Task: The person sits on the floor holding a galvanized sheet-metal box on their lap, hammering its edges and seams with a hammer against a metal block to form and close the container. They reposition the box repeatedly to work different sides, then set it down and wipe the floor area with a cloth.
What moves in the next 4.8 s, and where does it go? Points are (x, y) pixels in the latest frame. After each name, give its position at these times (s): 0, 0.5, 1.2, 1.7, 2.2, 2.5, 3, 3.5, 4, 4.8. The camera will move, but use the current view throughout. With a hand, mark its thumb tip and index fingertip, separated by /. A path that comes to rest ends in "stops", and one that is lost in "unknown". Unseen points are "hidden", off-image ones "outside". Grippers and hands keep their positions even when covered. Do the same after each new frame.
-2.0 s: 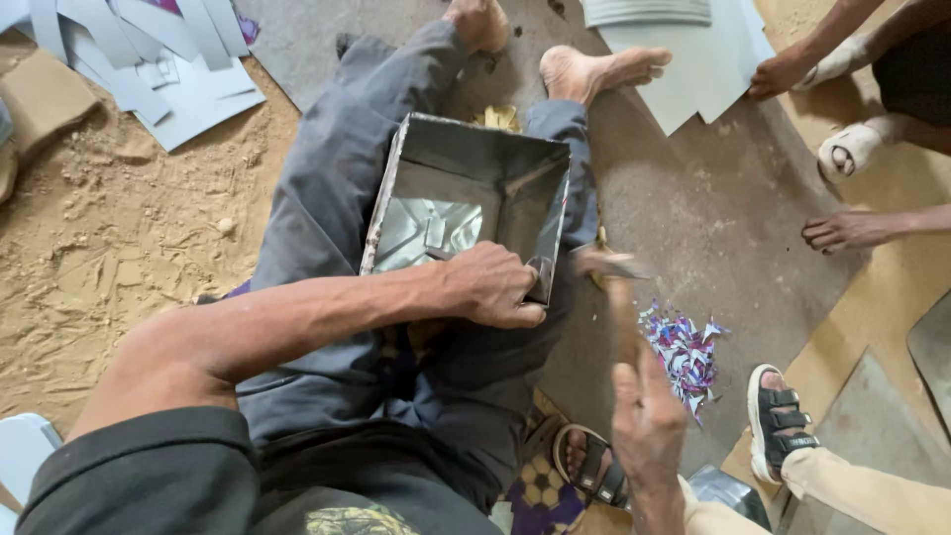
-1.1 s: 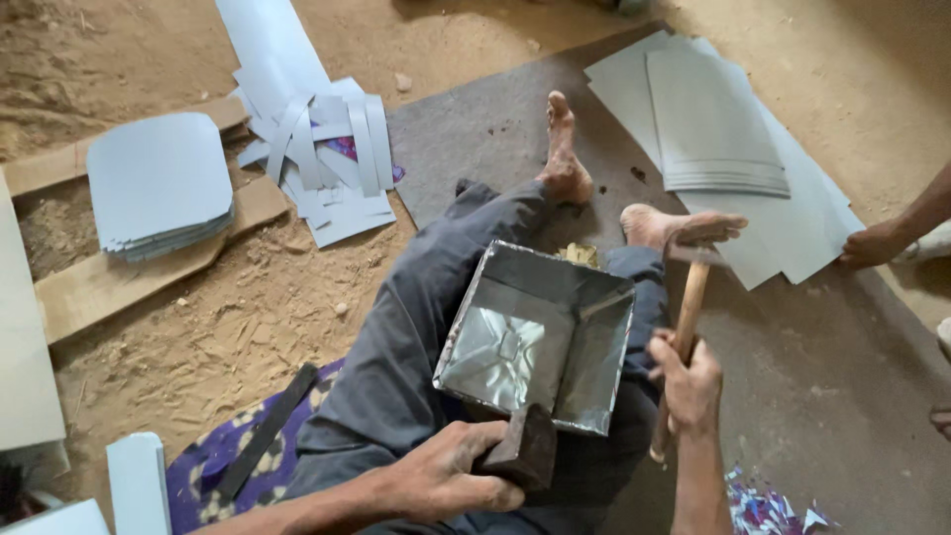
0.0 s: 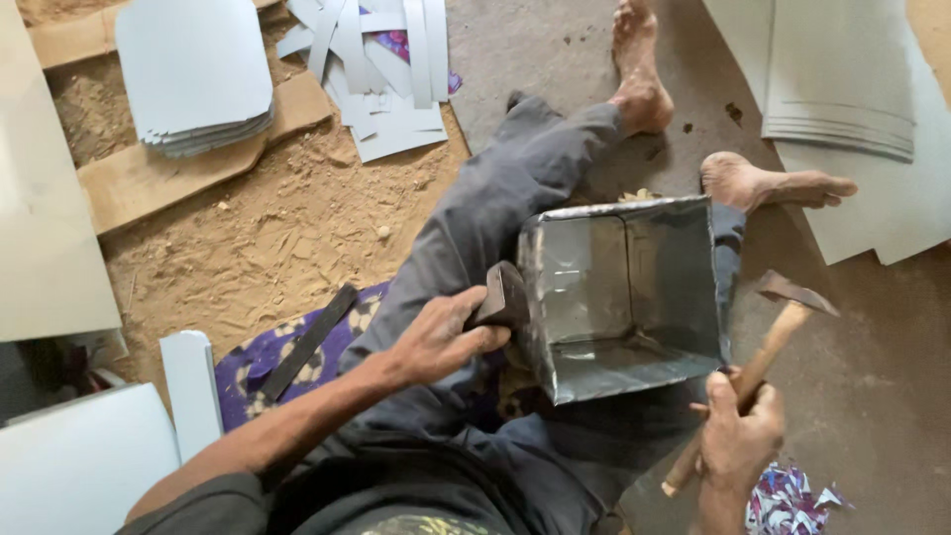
wooden-handled hammer: (758, 364) (646, 363) (606, 319) (670, 332) (602, 341) (600, 352) (668, 369) (643, 342) (593, 334) (633, 311)
dark metal backing block with spike: (499, 299) (519, 263) (531, 260) (533, 262) (529, 271) (530, 278) (534, 276) (535, 261) (533, 247) (543, 238)
left hand: (502, 330)/(492, 314) (518, 291)/(496, 270) (524, 286)/(509, 267) (524, 288)/(508, 272) (516, 293)/(509, 283) (513, 296)/(509, 291) (516, 296)/(510, 290) (515, 279)/(511, 276) (514, 266)/(511, 263) (519, 255)/(516, 251)
right hand: (726, 373)/(739, 374) (639, 456)/(674, 414) (618, 425)/(644, 381) (630, 422)/(662, 378) (598, 443)/(625, 402) (592, 450)/(619, 409) (621, 442)/(653, 399) (623, 420)/(647, 377) (607, 410)/(625, 367) (619, 397)/(654, 355)

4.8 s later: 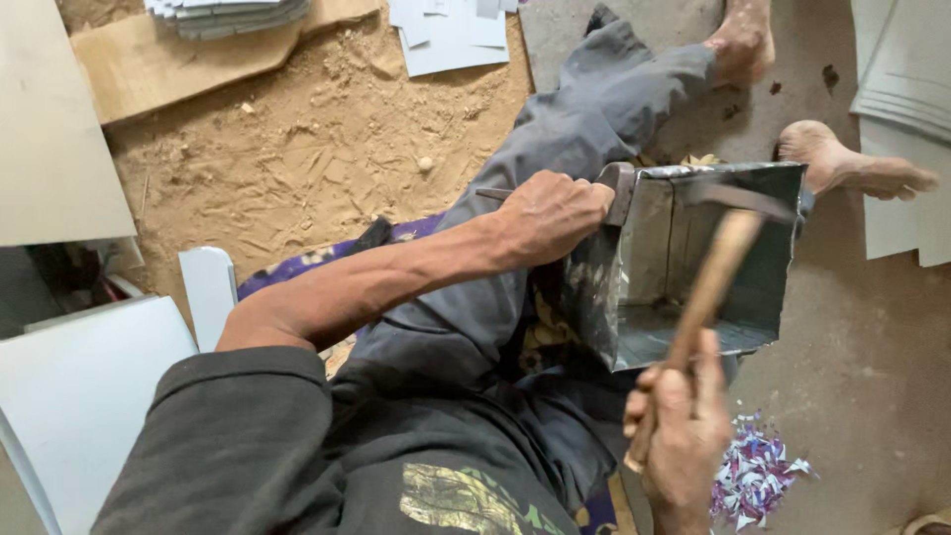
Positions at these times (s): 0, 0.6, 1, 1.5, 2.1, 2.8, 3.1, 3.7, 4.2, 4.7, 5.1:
wooden-handled hammer: (706, 290) (714, 286) (665, 309) (745, 356) (726, 374) (673, 340) (640, 332) (648, 310) (761, 294) (646, 376) (668, 378)
dark metal backing block with spike: (614, 195) (613, 190) (597, 207) (590, 247) (587, 260) (587, 249) (585, 239) (592, 215) (598, 207) (578, 275) (574, 282)
left hand: (582, 210)/(580, 205) (583, 203)/(579, 200) (569, 225)/(568, 220) (561, 262)/(561, 257) (561, 280)/(560, 272) (554, 269)/(554, 261) (560, 258)/(556, 251) (565, 235)/(561, 227) (562, 231)/(561, 223) (553, 296)/(549, 289) (550, 304)/(551, 292)
right hand: (681, 377)/(715, 336) (685, 368)/(721, 331) (658, 393)/(680, 350) (673, 427)/(719, 389) (668, 443)/(705, 403) (657, 431)/(681, 387) (646, 418)/(671, 371) (666, 393)/(688, 348) (691, 391)/(717, 345) (646, 458)/(679, 413) (648, 476)/(677, 431)

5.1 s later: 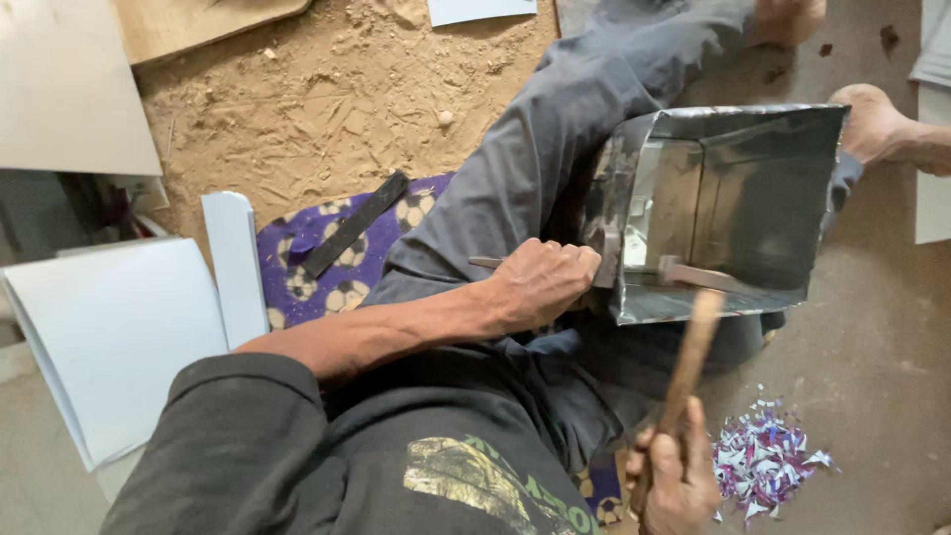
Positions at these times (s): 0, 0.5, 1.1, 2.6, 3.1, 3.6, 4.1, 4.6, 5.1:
wooden-handled hammer: (689, 357) (679, 375) (701, 398) (767, 371) (864, 417) (816, 387) (724, 327) (739, 345) (695, 349)
dark metal backing block with spike: (602, 256) (602, 276) (598, 290) (610, 248) (617, 237) (617, 239) (610, 243) (623, 241) (601, 292)
left hand: (576, 275)/(578, 264) (563, 300)/(569, 288) (564, 312)/(568, 303) (581, 273)/(579, 266) (584, 262)/(587, 252) (583, 261)/(583, 253) (582, 269)/(584, 258) (591, 264)/(591, 256) (589, 326)/(574, 305)
right hand: (660, 448)/(694, 409) (664, 465)/(699, 427) (670, 482)/(710, 447) (700, 443)/(738, 402) (743, 455)/(820, 441) (702, 453)/(759, 443) (686, 438)/(726, 408) (702, 446)/(744, 427) (748, 469)/(740, 438)

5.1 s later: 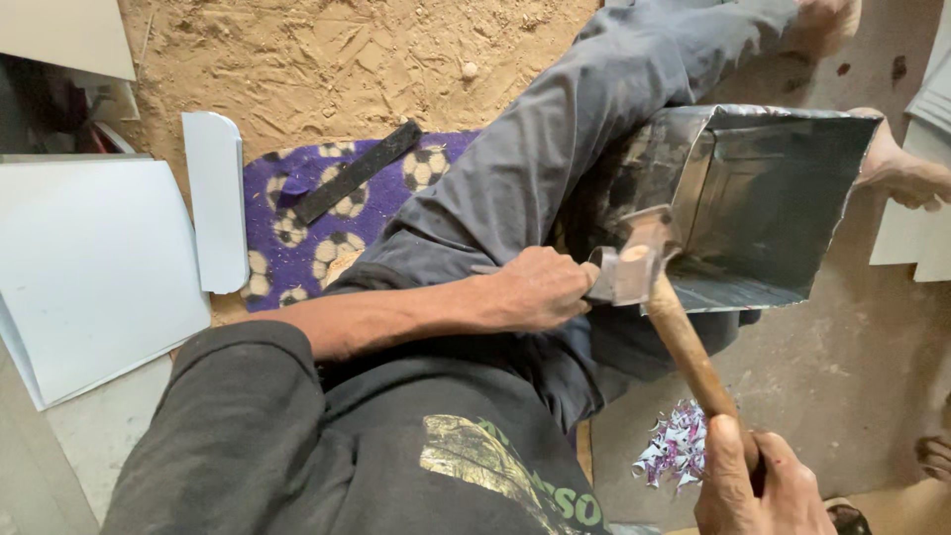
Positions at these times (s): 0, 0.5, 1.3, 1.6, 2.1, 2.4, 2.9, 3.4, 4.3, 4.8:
wooden-handled hammer: (681, 339) (654, 358) (736, 355) (709, 338) (730, 338) (705, 329) (776, 366) (672, 330) (676, 304) (681, 191)
dark metal backing block with spike: (600, 276) (586, 295) (644, 243) (647, 244) (643, 247) (640, 248) (639, 250) (639, 238) (646, 209) (553, 258)
left hand: (585, 307)/(573, 285) (587, 322)/(575, 302) (629, 273)/(616, 255) (611, 261)/(613, 254) (606, 269)/(611, 262) (598, 271)/(606, 262) (602, 272)/(606, 262) (605, 260)/(608, 252) (614, 233)/(617, 220) (547, 292)/(534, 269)
right hand: (706, 443)/(711, 419) (735, 454)/(724, 422) (697, 439)/(738, 413) (681, 438)/(716, 410) (699, 435)/(737, 410) (685, 426)/(717, 395) (700, 426)/(750, 401) (659, 408)/(686, 372) (665, 378)/(687, 342) (660, 276)/(691, 273)

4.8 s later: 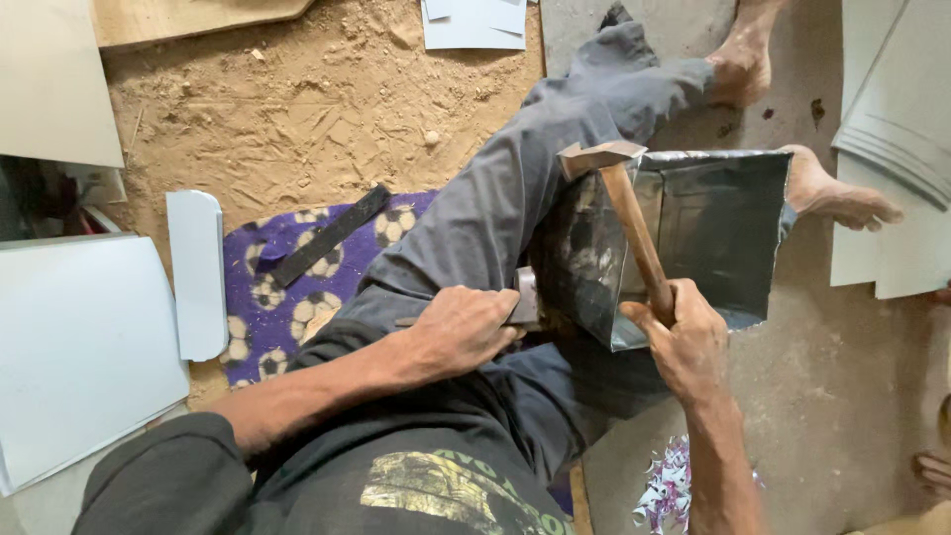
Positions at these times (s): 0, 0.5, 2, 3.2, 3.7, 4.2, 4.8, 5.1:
open sheet-metal box: (669, 247) (667, 249) (669, 253) (672, 294) (663, 289) stops
wooden-handled hammer: (633, 230) (664, 113) (822, 177) (793, 360) (667, 386) (768, 411) (661, 364) (635, 363)
dark metal backing block with spike: (520, 302) (514, 287) (525, 301) (501, 289) (521, 312) (539, 306) (538, 301) (533, 301)
left hand: (517, 336)/(503, 314) (508, 323)/(494, 302) (530, 330)/(527, 309) (495, 329)/(485, 303) (516, 341)/(500, 321) (528, 343)/(520, 322) stops
right hand: (624, 312)/(654, 307) (633, 220)/(664, 222) (773, 234)/(798, 235) (684, 396)/(690, 403) (656, 466)/(678, 442) (698, 481)/(693, 465) (670, 456)/(676, 426) (660, 454)/(672, 425)

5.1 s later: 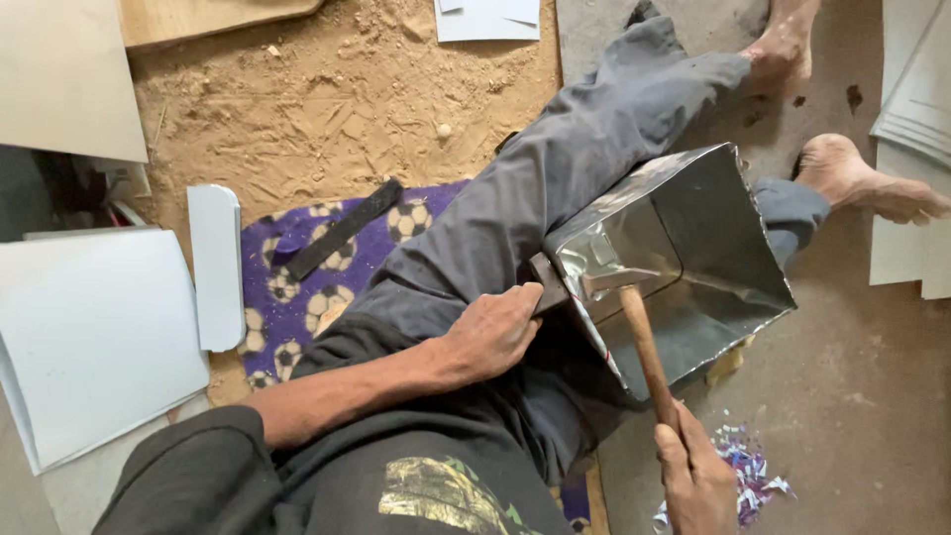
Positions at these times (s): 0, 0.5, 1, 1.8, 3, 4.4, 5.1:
wooden-handled hammer: (646, 349) (752, 340) (706, 348) (655, 320) (671, 312) (666, 347) (735, 373)
dark metal backing block with spike: (545, 285) (548, 271) (547, 263) (548, 262) (556, 263) (561, 302) (579, 333)
left hand: (539, 321)/(532, 302) (542, 307)/(535, 289) (536, 300)/(530, 280) (538, 296)/(532, 278) (542, 298)/(539, 284) (548, 337)/(547, 317) (564, 370)/(562, 349)
right hand: (671, 437)/(683, 411) (720, 428)/(728, 402) (698, 426)/(713, 396) (674, 414)/(689, 385) (689, 408)/(694, 378) (699, 434)/(700, 412) (748, 459)/(753, 438)

